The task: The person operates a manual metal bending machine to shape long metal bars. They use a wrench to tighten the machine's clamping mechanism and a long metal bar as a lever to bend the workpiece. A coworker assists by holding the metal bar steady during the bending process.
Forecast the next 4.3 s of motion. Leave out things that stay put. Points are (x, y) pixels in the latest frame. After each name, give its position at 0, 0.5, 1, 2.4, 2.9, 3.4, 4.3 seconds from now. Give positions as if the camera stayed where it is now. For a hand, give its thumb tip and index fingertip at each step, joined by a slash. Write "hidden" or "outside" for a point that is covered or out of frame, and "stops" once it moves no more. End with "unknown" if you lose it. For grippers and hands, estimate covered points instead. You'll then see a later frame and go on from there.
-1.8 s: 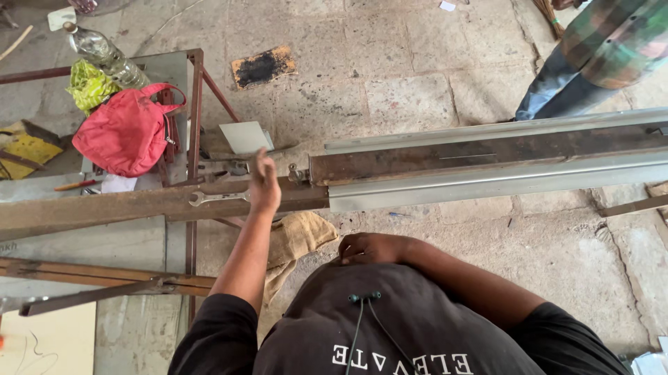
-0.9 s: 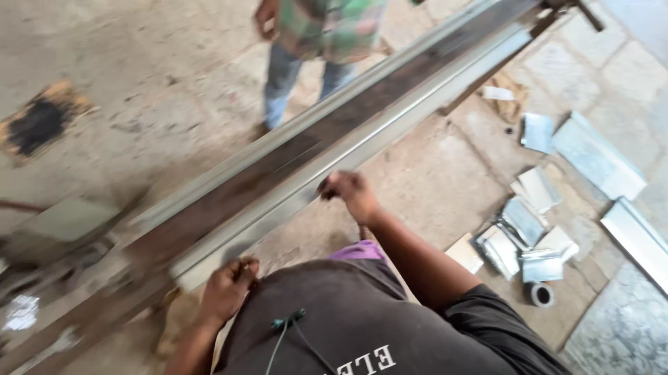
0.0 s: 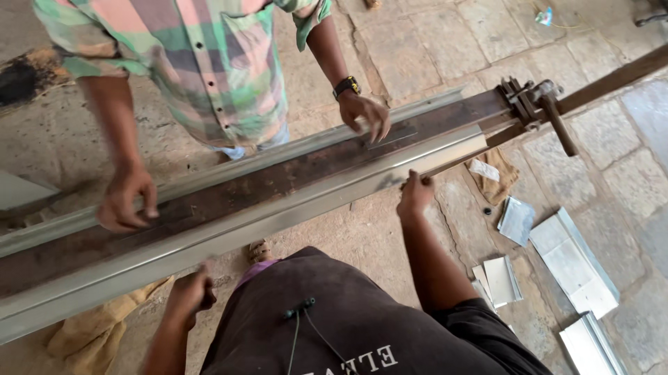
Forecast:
dark steel clamping beam: (256, 190) (292, 172) (301, 176) (318, 169) (316, 171) (314, 171) (313, 187)
long folded galvanized sheet: (266, 219) (300, 210) stops
left hand: (199, 260)/(209, 279) (225, 203)/(230, 205) (171, 220)/(197, 219) (178, 226)/(205, 216) (177, 226)/(205, 216) (176, 224)/(204, 217) (225, 247)/(233, 246)
right hand: (412, 171)/(416, 174) (425, 121)/(422, 134) (429, 109)/(420, 119) (438, 108)/(426, 110) (440, 107)/(431, 110) (440, 109)/(428, 111) (445, 117)/(441, 116)

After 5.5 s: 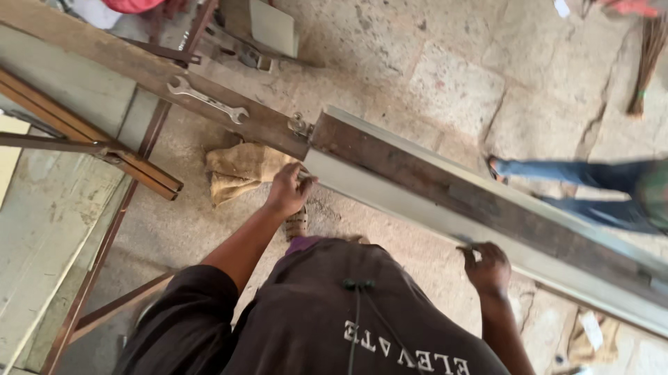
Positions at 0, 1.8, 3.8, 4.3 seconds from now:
rusty bending bar with lever handles: (37, 106) (37, 106) (117, 110) (178, 129)
left hand: (314, 181)/(310, 175) (140, 198)/(140, 199) (23, 49)/(30, 56) (66, 48)/(75, 66)
right hand: (463, 247)/(472, 249) (321, 183)/(325, 164) (166, 109)/(185, 123) (304, 148)/(301, 149)

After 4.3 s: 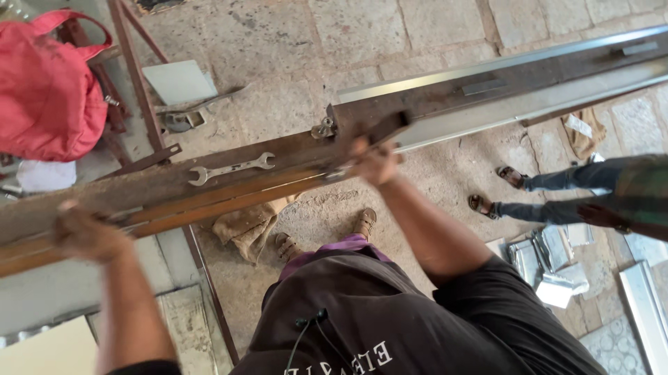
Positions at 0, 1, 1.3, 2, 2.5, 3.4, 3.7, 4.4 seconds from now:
rusty bending bar with lever handles: (198, 209) (378, 172) (462, 160) (592, 154) (604, 148) (565, 113) (571, 119) (575, 117)
metal clamp nut: (326, 125) (326, 125) (326, 125) (326, 125) (326, 125) (314, 136) (324, 148) (321, 145)
left hand: (67, 205)/(85, 216) (295, 202)/(295, 200) (310, 221)/(276, 197) (423, 187)/(424, 177) (452, 180)/(453, 165) (313, 144)/(311, 134) (307, 134)/(303, 128) (302, 134)/(303, 129)
right hand: (369, 140)/(360, 144) (638, 106)/(617, 117) (619, 106)/(610, 110) (546, 131)/(544, 108) (502, 153)/(504, 130) (527, 139)/(524, 132) (528, 145)/(522, 143) (531, 140)/(527, 142)

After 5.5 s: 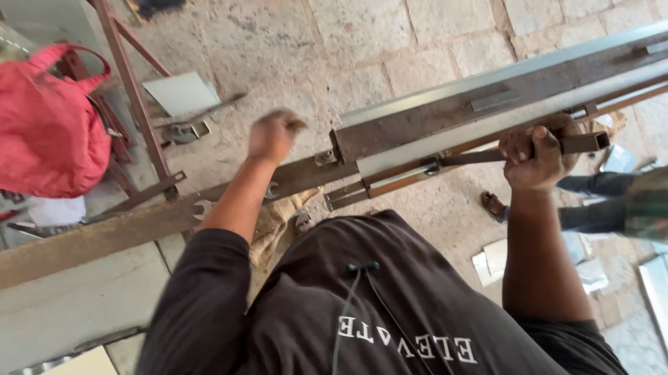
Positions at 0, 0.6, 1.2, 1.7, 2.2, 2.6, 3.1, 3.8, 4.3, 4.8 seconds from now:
rusty bending bar with lever handles: (587, 110) (594, 109) (586, 115) (590, 113) (598, 108) (606, 111) (607, 113) (599, 117) (560, 86) (578, 94)
left hand: (302, 131)/(302, 117) (316, 138)/(309, 126) (312, 150)/(320, 132) (317, 144)/(317, 133) (307, 135)/(306, 123) (310, 151)/(310, 132) (289, 142)/(299, 130) (255, 189)/(239, 166) (331, 197)/(321, 181) (285, 237)/(273, 226)
right hand: (543, 129)/(537, 134) (528, 125)/(532, 130) (530, 123)/(531, 133) (531, 127)/(533, 136) (519, 124)/(521, 136) (520, 123)/(523, 132) (520, 120)/(525, 126) (521, 119)/(527, 122) (434, 163)/(453, 129) (438, 166)/(458, 133)

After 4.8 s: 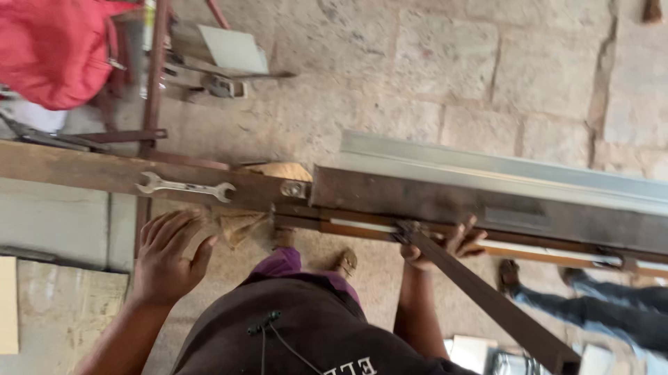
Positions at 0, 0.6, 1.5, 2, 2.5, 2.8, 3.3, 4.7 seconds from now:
silver open-ended wrench: (185, 187) (180, 189) (187, 209) (244, 220) (181, 149) (225, 215) (236, 184) (237, 178)
rusty bending bar with lever handles: (624, 262) (605, 299) (649, 328) (650, 325) (646, 327) (648, 326) (647, 324) (647, 320)
metal clamp nut: (293, 190) (293, 190) (293, 190) (281, 197) (282, 198) (277, 199) (285, 182) (283, 180)
left hand: (212, 237)/(203, 220) (193, 204)/(198, 179) (215, 201)/(206, 188) (257, 215)/(265, 212) (167, 124)/(155, 107) (199, 206)/(202, 195) (227, 162)/(234, 159) (230, 155)/(232, 155)
right hand: (420, 245)/(462, 221) (428, 252)/(453, 217) (394, 245)/(438, 202) stops

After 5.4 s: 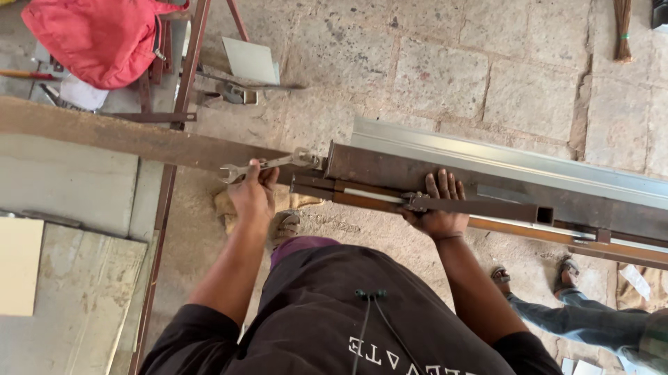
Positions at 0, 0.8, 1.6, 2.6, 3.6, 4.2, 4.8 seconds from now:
silver open-ended wrench: (267, 165) (298, 111) (298, 125) (287, 176) (231, 149) (240, 159) (240, 163)
left hand: (253, 161)/(255, 163) (302, 92)/(302, 93) (297, 104)/(295, 105) (274, 177)/(281, 179) (269, 149)/(261, 132) (281, 167)/(271, 138) (338, 188)/(338, 156)

